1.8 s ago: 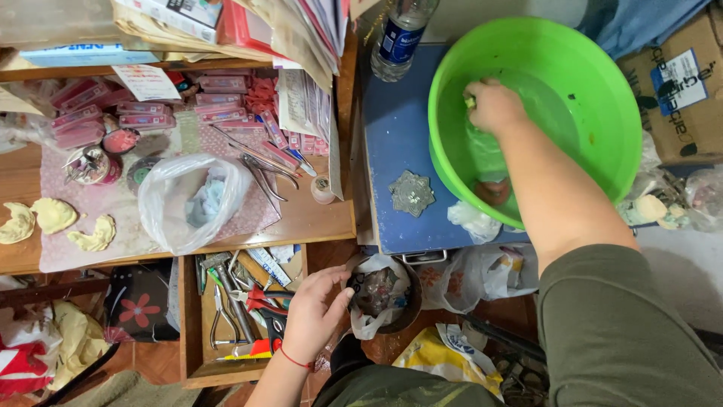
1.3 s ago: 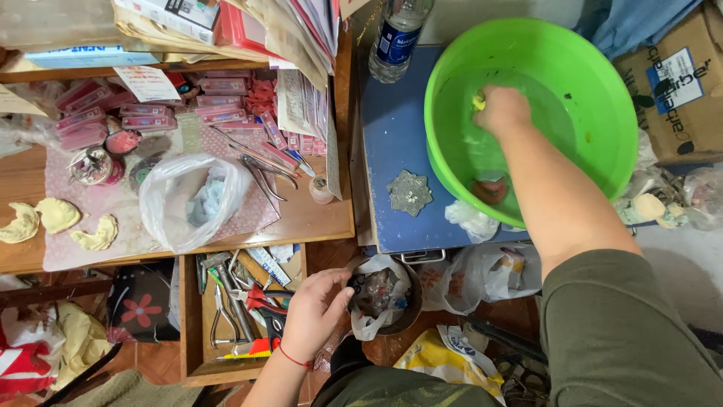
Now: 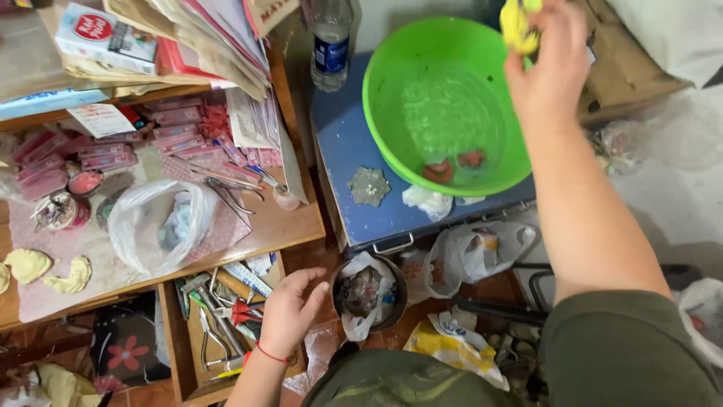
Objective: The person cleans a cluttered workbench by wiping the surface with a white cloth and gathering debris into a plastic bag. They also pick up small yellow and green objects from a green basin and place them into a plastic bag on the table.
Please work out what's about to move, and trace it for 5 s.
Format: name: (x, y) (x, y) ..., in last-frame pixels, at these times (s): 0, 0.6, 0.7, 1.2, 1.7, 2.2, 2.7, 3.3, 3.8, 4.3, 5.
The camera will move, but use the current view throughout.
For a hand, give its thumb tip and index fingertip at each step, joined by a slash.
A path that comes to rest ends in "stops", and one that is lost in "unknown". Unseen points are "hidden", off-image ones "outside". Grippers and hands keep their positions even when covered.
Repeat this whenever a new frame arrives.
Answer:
yellow dental impression on metal tray: (516, 27) (517, 47) (505, 56) (489, 68) (469, 113) (537, 47) (459, 116) (465, 118) (491, 67) (514, 108) outside
left hand: (324, 285)/(323, 272) (326, 294)/(325, 280) (327, 294)/(326, 279) (329, 297)/(329, 284) (330, 298)/(330, 284) (331, 298)/(330, 284) (332, 296)/(332, 280) (335, 295)/(337, 281) (341, 295)/(342, 283) (359, 293)/(360, 280) outside
right hand: (523, 52)/(535, 23) (529, 71)/(529, 44) (518, 85)/(521, 56) (514, 97)/(495, 73) (472, 117)/(474, 136) (545, 72)/(550, 46) (456, 115)/(454, 101) (458, 112)/(463, 112) (506, 88)/(490, 73) (503, 132)/(511, 112) outside

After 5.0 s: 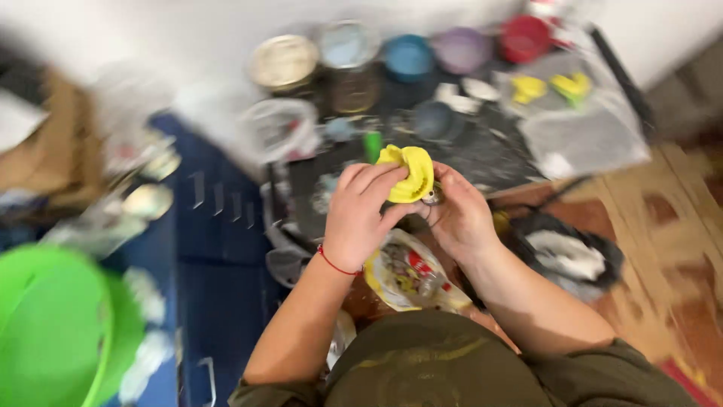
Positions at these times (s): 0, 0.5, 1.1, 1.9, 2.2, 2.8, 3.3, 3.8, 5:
yellow dental impression on metal tray: (404, 174) (592, 147) (562, 138) hidden hidden hidden hidden (559, 137) (559, 137)
yellow upper impression on green tray: (420, 165) (604, 154) (603, 139) stops
small translucent plastic bag: (145, 364) (145, 364) (145, 364) (145, 364) (145, 364) (170, 371) (227, 297) (367, 213) (259, 318)
left hand: (418, 206)/(404, 170) (581, 169)/(581, 143) (550, 158)/(559, 129) (293, 302)/(264, 289) (214, 366)/(191, 361) (180, 361)/(167, 373) (234, 294)/(216, 279) (372, 225)/(352, 204) (248, 305)/(248, 295)
right hand: (449, 180)/(425, 167) (615, 171)/(616, 161) (634, 168)/(640, 147) (409, 231)/(392, 230) (293, 261)/(280, 260) (187, 357)/(180, 352) (243, 300)/(238, 269) (379, 209)/(382, 197) (275, 323)/(260, 294)

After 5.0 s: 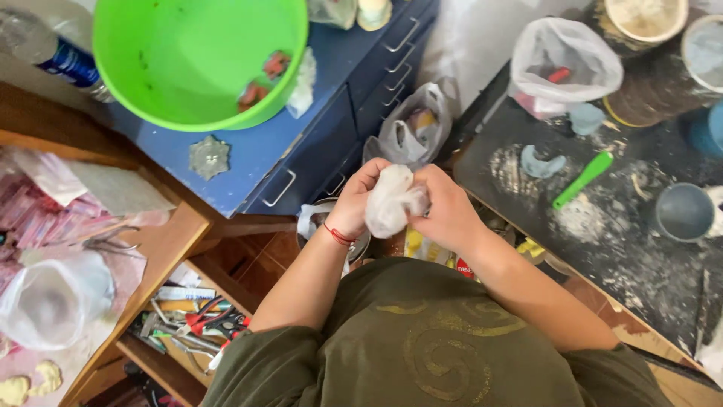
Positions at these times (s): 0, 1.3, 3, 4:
small translucent plastic bag: (393, 201) (494, 199) (592, 236) (557, 239)
left hand: (395, 183)/(398, 173) (491, 219)/(479, 193) (558, 279)/(554, 240) (522, 245)/(512, 221)
right hand: (397, 216)/(409, 183) outside (709, 319)/outside (593, 255)/(602, 203)

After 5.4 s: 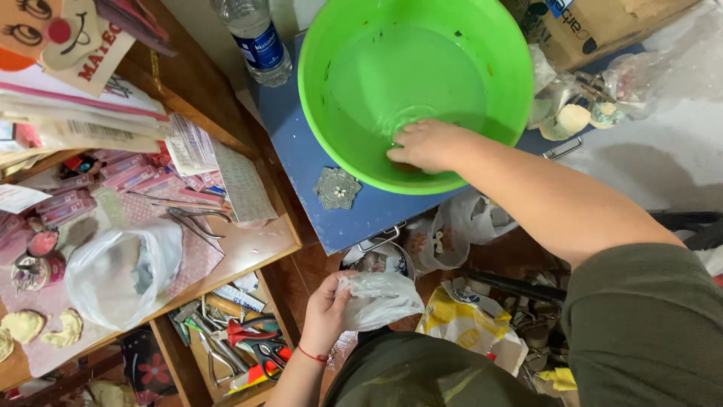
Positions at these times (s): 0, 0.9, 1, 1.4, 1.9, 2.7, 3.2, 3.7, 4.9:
small translucent plastic bag: (380, 300) (375, 297) (373, 296) (376, 297) (379, 304) (369, 311) (372, 312) (405, 311) outside
light blue dental cast: hidden hidden (389, 137) (425, 104) (417, 114) (433, 82) (422, 110) (452, 113) outside
reddish dental mold: hidden hidden hidden (427, 114) hidden hidden hidden hidden outside
left hand: (349, 287)/(357, 277) (342, 284)/(351, 277) (339, 284)/(348, 277) (342, 281)/(350, 273) (344, 287)/(354, 279) (334, 293)/(344, 285) (338, 293)/(349, 283) (375, 289)/(385, 278) outside
right hand: (386, 155)/(390, 136) (404, 158)/(372, 147) (402, 148)/(373, 135) (429, 82)/(412, 82) (413, 129)/(398, 93) (415, 84)/(414, 39) (416, 118)/(402, 83) (433, 124)/(435, 83) outside

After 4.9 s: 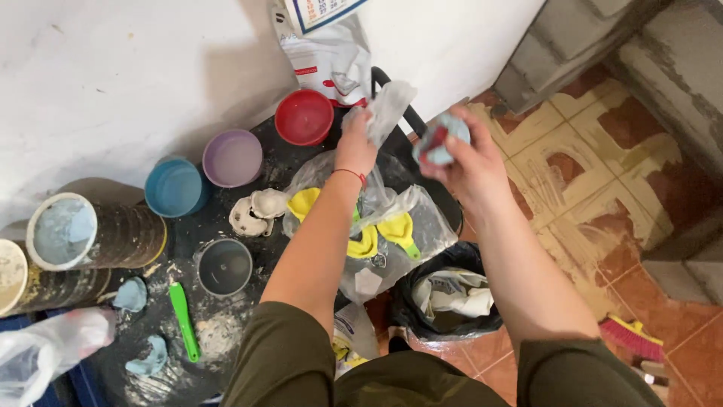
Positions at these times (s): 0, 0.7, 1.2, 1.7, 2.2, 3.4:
small translucent plastic bag: (386, 110) (385, 125) stops
light blue dental cast: (447, 133) (368, 107) (369, 108) (327, 110) (241, 314) (185, 258)
reddish dental mold: (435, 145) (400, 121) (382, 108) (391, 100) (379, 110) hidden
left hand: (370, 138)/(370, 113) (388, 130)/(360, 96) (383, 127)/(365, 92) (345, 136)/(306, 93) (281, 318)/(236, 277) (152, 281)/(129, 270)
right hand: (443, 137)/(450, 108) (376, 100)/(370, 91) (376, 126)/(376, 95) (405, 109)/(394, 84) (386, 108)/(378, 89) (269, 285)/(255, 264)

